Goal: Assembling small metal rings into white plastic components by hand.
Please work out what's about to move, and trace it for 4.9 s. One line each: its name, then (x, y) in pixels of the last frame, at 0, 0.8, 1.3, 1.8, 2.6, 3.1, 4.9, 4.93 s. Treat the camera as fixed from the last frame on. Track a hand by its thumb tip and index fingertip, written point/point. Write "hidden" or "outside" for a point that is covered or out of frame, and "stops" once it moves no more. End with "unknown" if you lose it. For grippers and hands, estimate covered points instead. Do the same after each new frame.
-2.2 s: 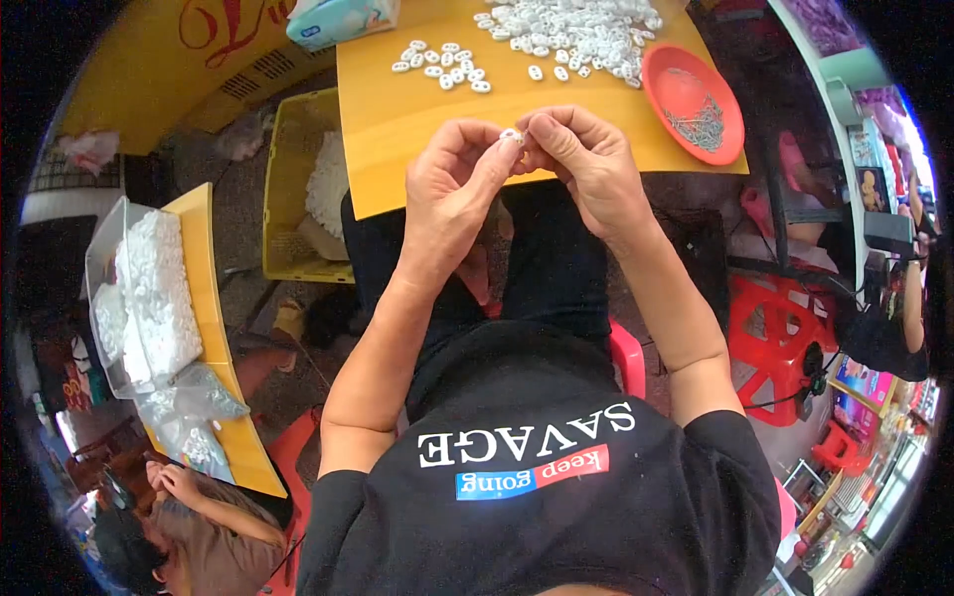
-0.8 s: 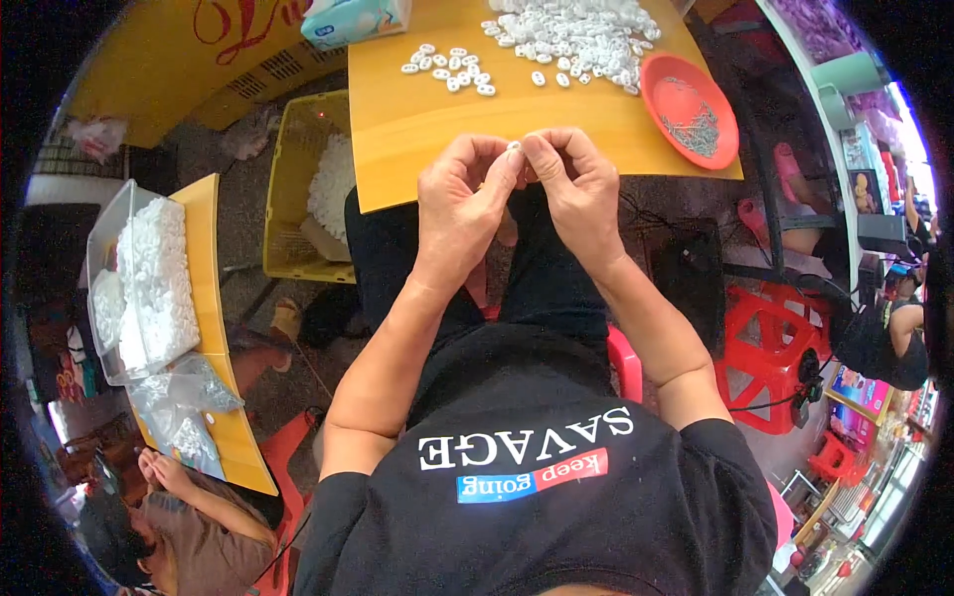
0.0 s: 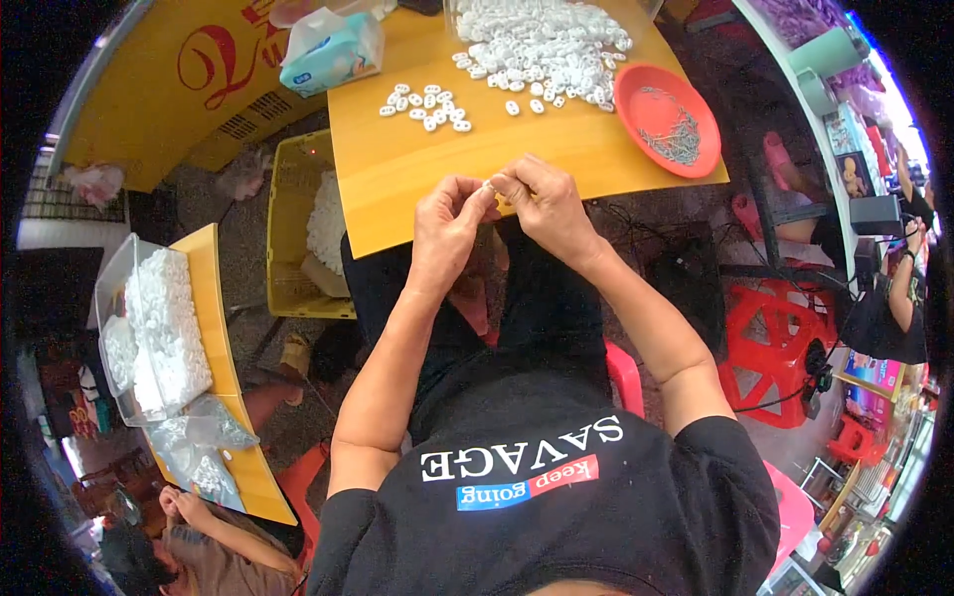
white oval plastic piece: (489, 186) (465, 179) (470, 167) (480, 175) (480, 176) (481, 175) (447, 197) (447, 197)
white oval plastic piece: (513, 107) (494, 116) (496, 143) (500, 160) (502, 161) (498, 161) (452, 195) (452, 195)
left hand: (489, 188)/(490, 193) (467, 182)/(469, 184) (469, 172)/(474, 169) (480, 181)/(482, 180) (482, 180)/(480, 184) (484, 179)/(481, 185) (444, 201)/(457, 186) (442, 201)/(455, 187)
right hand: (501, 175)/(511, 180) (499, 117)/(499, 106) (519, 135)/(496, 127) (522, 157)/(495, 136) (516, 163)/(501, 143) (511, 160)/(497, 146) (467, 195)/(464, 156) (468, 193)/(462, 158)

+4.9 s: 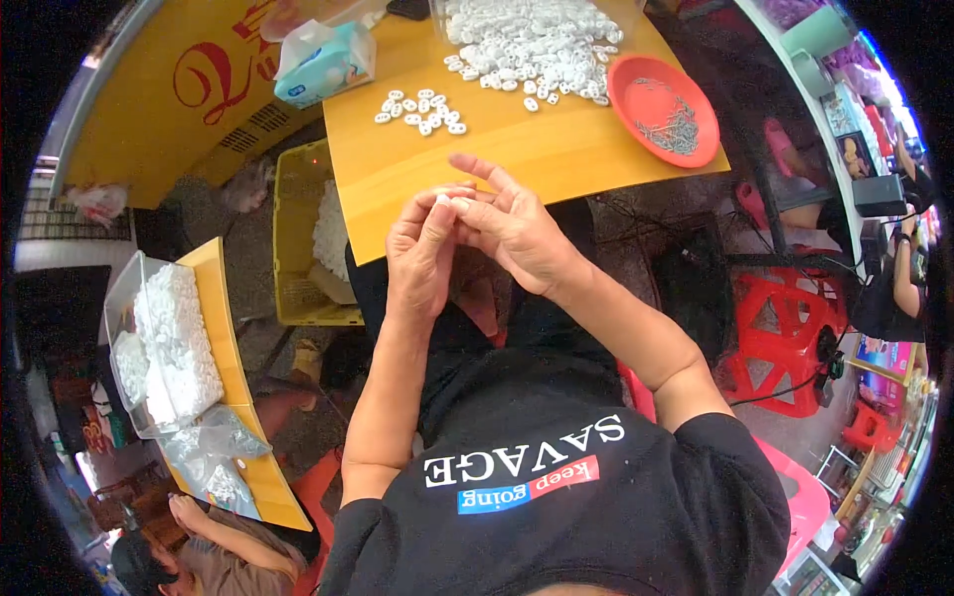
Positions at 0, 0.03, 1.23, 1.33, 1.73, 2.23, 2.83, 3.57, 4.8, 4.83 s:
white oval plastic piece: hidden hidden (535, 123) (514, 157) (531, 205) (502, 178) (504, 182) stops
left hand: (439, 205)/(452, 190) (437, 206)/(450, 191) (468, 188)/(469, 165) (493, 188)/(499, 161) (519, 210)/(528, 195) (500, 181)/(499, 177) stops
right hand: (462, 198)/(458, 159) (463, 196)/(456, 161) (537, 118)/(535, 126) (520, 146)/(518, 159) (531, 192)/(536, 212) (659, 86)/(659, 82) (656, 87)/(660, 87) (668, 97)/(668, 92) (684, 77)/(687, 73) (686, 75)/(688, 71)

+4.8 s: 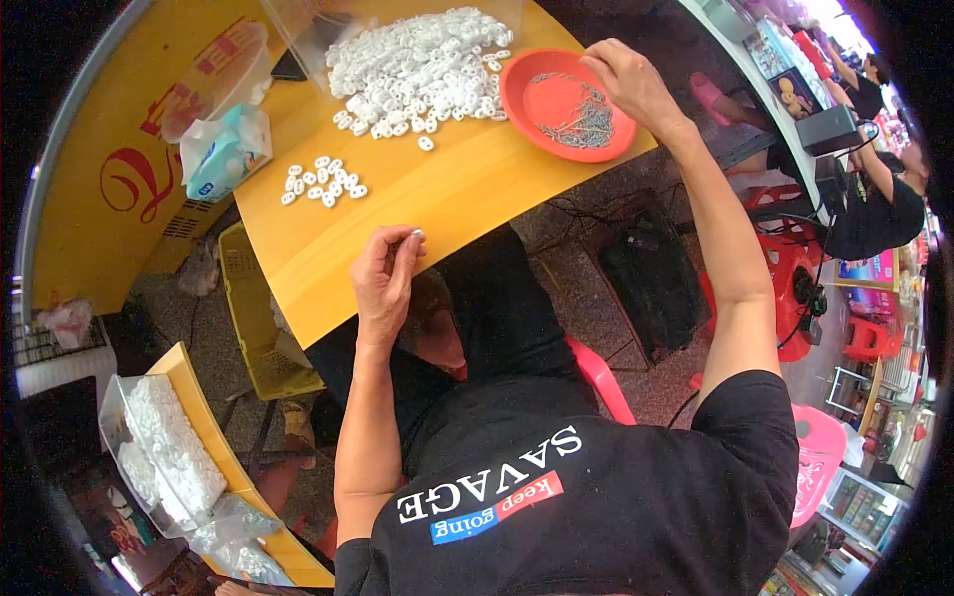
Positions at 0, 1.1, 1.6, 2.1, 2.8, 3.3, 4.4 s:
white oval plastic piece: (419, 235) (418, 235) (416, 234) (416, 232) (376, 244) (373, 263) (377, 262)
small metal ring: hidden hidden hidden hidden (391, 239) (382, 257) (382, 258)
left hand: (413, 239)/(415, 235) (413, 239)/(415, 235) (413, 238)/(414, 235) (409, 237)/(412, 232) (373, 255)/(383, 244) (369, 273)/(376, 263) (378, 268)/(381, 268)
right hand: (588, 60)/(590, 54) (573, 108)/(574, 100) (579, 86)/(580, 80) (565, 89)/(567, 83) (403, 231)/(395, 230) (390, 240)/(382, 251) (388, 251)/(388, 255)

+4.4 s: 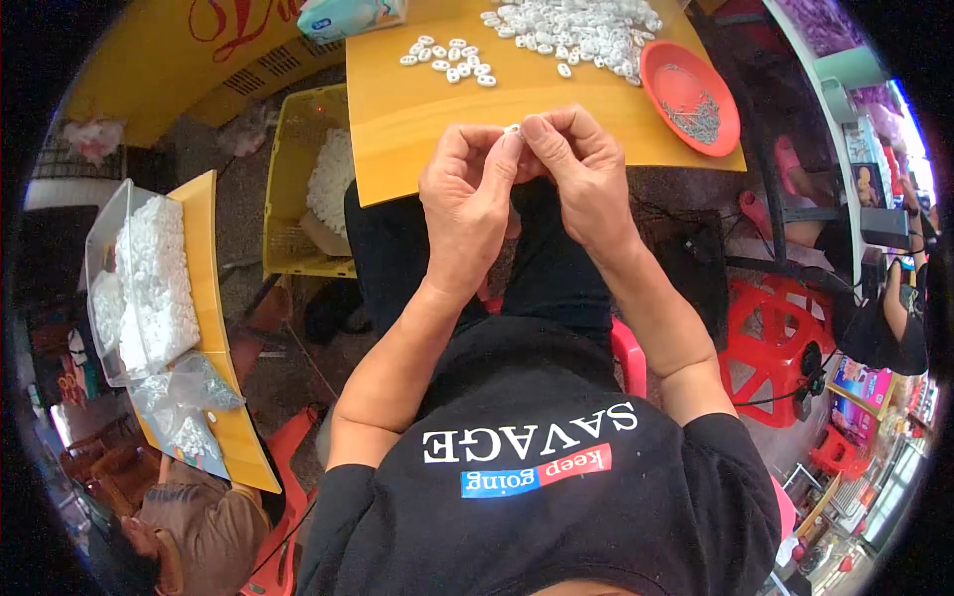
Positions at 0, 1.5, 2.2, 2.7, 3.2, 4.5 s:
white oval plastic piece: (513, 131) (504, 133) (488, 129) (486, 120) (514, 121) (510, 126)
white oval plastic piece: (563, 70) (563, 70) (561, 70) (540, 78) (526, 105) (541, 114)
left hand: (514, 136)/(511, 140) (504, 136)/(504, 144) (489, 130)/(488, 137) (487, 124)/(488, 129) (511, 130)/(513, 122) (507, 128)/(508, 127)
right hand: (534, 123)/(524, 131) (522, 130)/(532, 131) (566, 66)/(580, 75) (547, 77)/(542, 76) (540, 103)/(524, 94) (557, 113)/(538, 102)

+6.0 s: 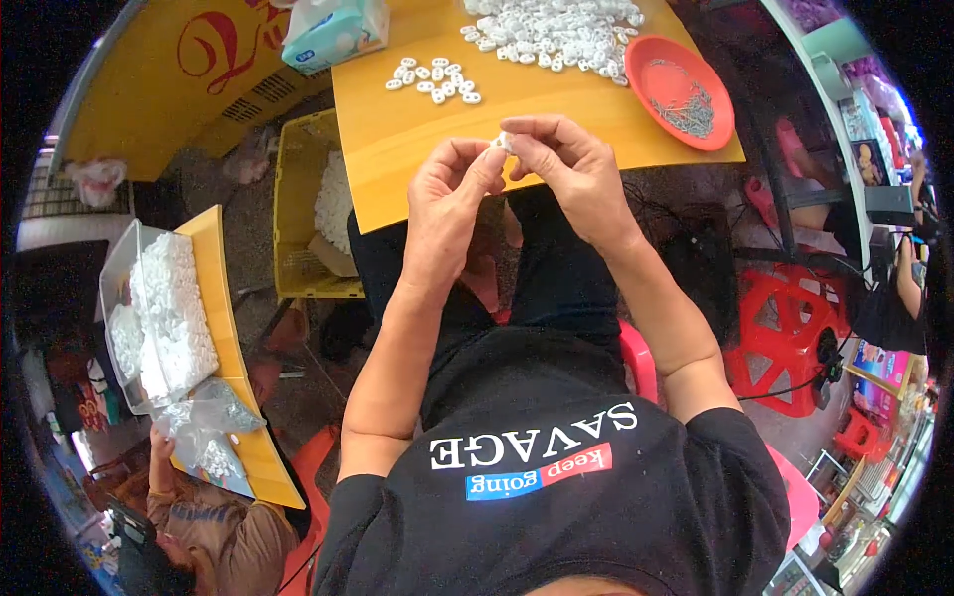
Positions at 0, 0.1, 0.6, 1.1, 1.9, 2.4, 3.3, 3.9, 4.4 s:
white oval plastic piece: (498, 145) (500, 145) (490, 161) (477, 162) (471, 93) hidden hidden hidden hidden
white oval plastic piece: (507, 142) (508, 139) (491, 160) (477, 162) (471, 93) hidden hidden hidden hidden
white oval plastic piece: hidden hidden hidden hidden hidden hidden (533, 76) (517, 92) (496, 129)
left hand: (495, 151)/(496, 152) (490, 152)/(494, 151) (485, 163)/(520, 144) (480, 165)/(505, 152) (312, 178)/(288, 167) (468, 143)/(468, 122) (496, 134)/(500, 121) (491, 131)/(497, 119) (491, 134)/(490, 124)
right hand: (518, 144)/(505, 128) (520, 142)/(508, 123) (514, 160)/(506, 105) (498, 159)/(492, 108) (480, 93)/(486, 88) (567, 72)/(563, 56) (546, 79)/(545, 70) (520, 94)/(518, 83) (510, 130)/(502, 128)

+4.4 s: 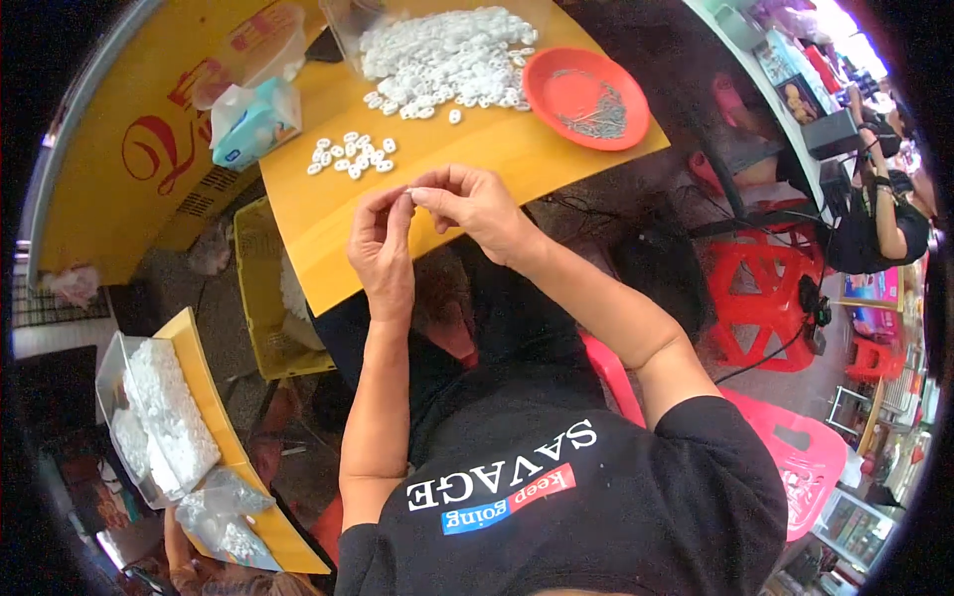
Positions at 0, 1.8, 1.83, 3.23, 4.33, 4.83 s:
white oval plastic piece: (408, 194) (428, 194) (428, 195) (436, 220) stops
small metal ring: hidden (487, 149) (475, 161) (443, 213) (445, 210) (439, 218)
left hand: (405, 199)/(403, 190) (420, 201)/(426, 195) (422, 202)/(428, 196) (437, 225)/(439, 221) (438, 219)/(440, 216) (436, 226)/(439, 225)
right hand: (420, 192)/(415, 191) (506, 141)/(495, 133) (493, 154)/(482, 148) (450, 204)/(446, 206) (448, 204)/(449, 205) (444, 211)/(453, 205)

